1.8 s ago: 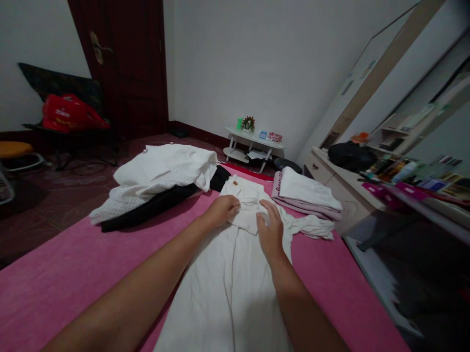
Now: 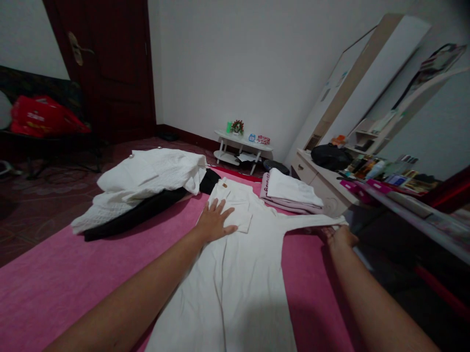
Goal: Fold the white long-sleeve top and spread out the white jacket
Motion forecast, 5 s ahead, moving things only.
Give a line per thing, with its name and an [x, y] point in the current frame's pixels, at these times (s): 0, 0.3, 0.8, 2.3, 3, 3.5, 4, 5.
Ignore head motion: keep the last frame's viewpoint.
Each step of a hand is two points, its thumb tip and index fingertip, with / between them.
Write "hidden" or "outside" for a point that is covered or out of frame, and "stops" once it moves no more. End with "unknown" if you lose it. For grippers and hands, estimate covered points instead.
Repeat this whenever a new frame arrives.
white long-sleeve top: [235, 260] [234, 263] [232, 267] [219, 257] [218, 265] [217, 273] [218, 263] [215, 258]
left hand: [236, 228]/[233, 208] [237, 228]/[240, 224] [228, 219]/[235, 210] [226, 211]/[226, 211] [237, 237]/[241, 227] [227, 248]/[239, 249] outside [183, 222]/[190, 216]
right hand: [340, 217]/[334, 214] [299, 193]/[299, 185] [277, 282]/[278, 268] [250, 231]/[246, 229] [237, 205]/[239, 198] [245, 338]/[245, 314] outside [205, 265]/[200, 260]

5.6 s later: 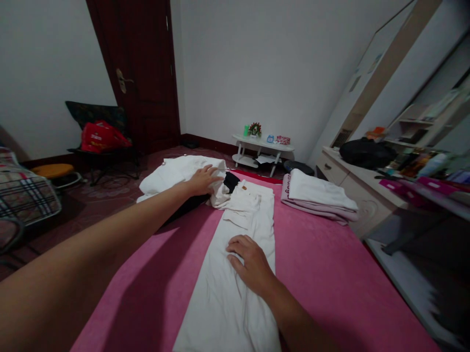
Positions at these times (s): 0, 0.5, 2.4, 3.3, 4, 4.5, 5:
white long-sleeve top: [239, 256] [239, 251] [240, 251] [241, 253] [250, 255] [243, 257] [243, 258]
left hand: [212, 189]/[222, 180] [230, 198]/[241, 196] [189, 159]/[185, 155] [233, 141]/[230, 140] [256, 250]/[255, 246] [242, 308]/[228, 317] [246, 289]/[237, 275]
right hand: [231, 256]/[226, 253] [246, 244]/[240, 240] [246, 245]/[239, 244] [256, 230]/[257, 222] [291, 217]/[282, 216] [264, 233]/[260, 232] [252, 236]/[235, 224]

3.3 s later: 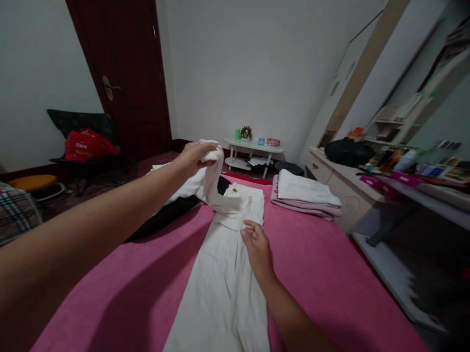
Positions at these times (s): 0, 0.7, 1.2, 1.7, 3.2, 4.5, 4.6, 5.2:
white long-sleeve top: [229, 254] [234, 255] [231, 258] [232, 259] [232, 260] [241, 248] [241, 245] [244, 232]
left hand: [218, 147]/[215, 145] [239, 249]/[240, 246] [228, 307]/[215, 318] [234, 289]/[227, 276] [221, 241]/[225, 242] [225, 224]/[222, 231] [225, 221]/[222, 227] [225, 202]/[224, 203]
right hand: [244, 230]/[245, 223] [276, 216]/[269, 215] [252, 233]/[249, 232] [241, 237]/[225, 227] [242, 254]/[239, 246] [266, 233]/[267, 240] [265, 230]/[267, 237] [266, 211]/[266, 213]

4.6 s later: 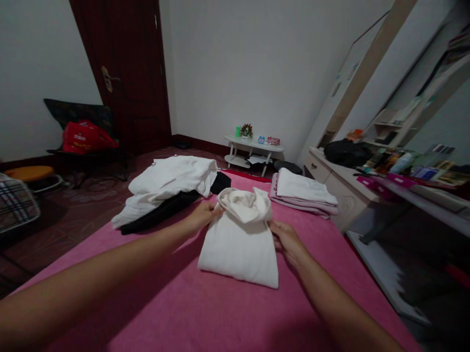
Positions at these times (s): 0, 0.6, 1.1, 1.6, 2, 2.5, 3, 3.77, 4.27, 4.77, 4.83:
white long-sleeve top: [241, 239] [243, 227] [248, 208] [247, 232] [248, 235] [247, 234] [245, 233] [245, 232] [252, 229] [252, 220] [251, 220]
left hand: [226, 215]/[223, 221] [225, 198]/[225, 199] [241, 183]/[236, 174] [218, 239]/[226, 243] [246, 207]/[256, 200] [248, 210]/[248, 198] [241, 229]/[241, 211] [223, 218]/[209, 230] [248, 252]/[250, 236] [264, 288]/[273, 274] [263, 287]/[273, 278]
right hand: [265, 225]/[266, 232] [265, 208]/[265, 209] [270, 185]/[271, 185] [282, 253]/[278, 255] [265, 203]/[260, 192] [250, 203]/[254, 198] [250, 220]/[257, 209] [267, 225]/[274, 221] [258, 215]/[265, 214] [244, 226]/[255, 214] [248, 224]/[254, 215]

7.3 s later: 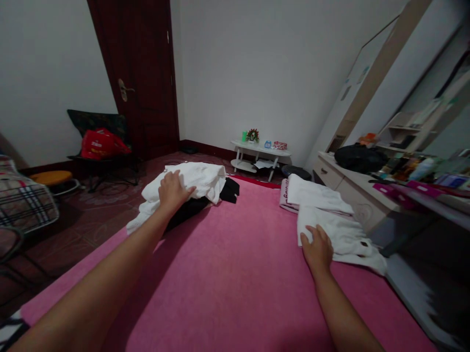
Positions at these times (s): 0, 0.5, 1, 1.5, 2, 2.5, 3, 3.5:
white jacket with buttons: [182, 188] [186, 185] [214, 224] [265, 299] [229, 274] [223, 271] [222, 269] [252, 221]
left hand: [193, 186]/[179, 172] [202, 174]/[198, 171] unknown
right hand: [305, 234]/[307, 227] [305, 235]/[307, 228] [306, 234]/[306, 229] [305, 236]/[304, 229] [305, 235]/[304, 230] [291, 239]/[284, 233] outside/[203, 332] [313, 221]/[316, 223]

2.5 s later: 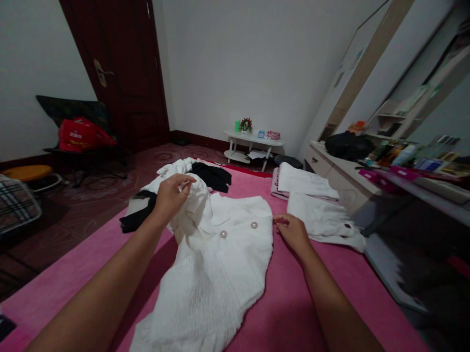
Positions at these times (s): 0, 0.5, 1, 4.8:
white jacket with buttons: [213, 256] [212, 254] [241, 207] [229, 195]
left hand: [189, 185]/[196, 181] [188, 186]/[195, 183] [196, 184]/[198, 178] [216, 246]/[214, 241]
right hand: [280, 224]/[273, 218] [199, 349]/[194, 312] [301, 205]/[304, 208] [229, 231]/[227, 229]

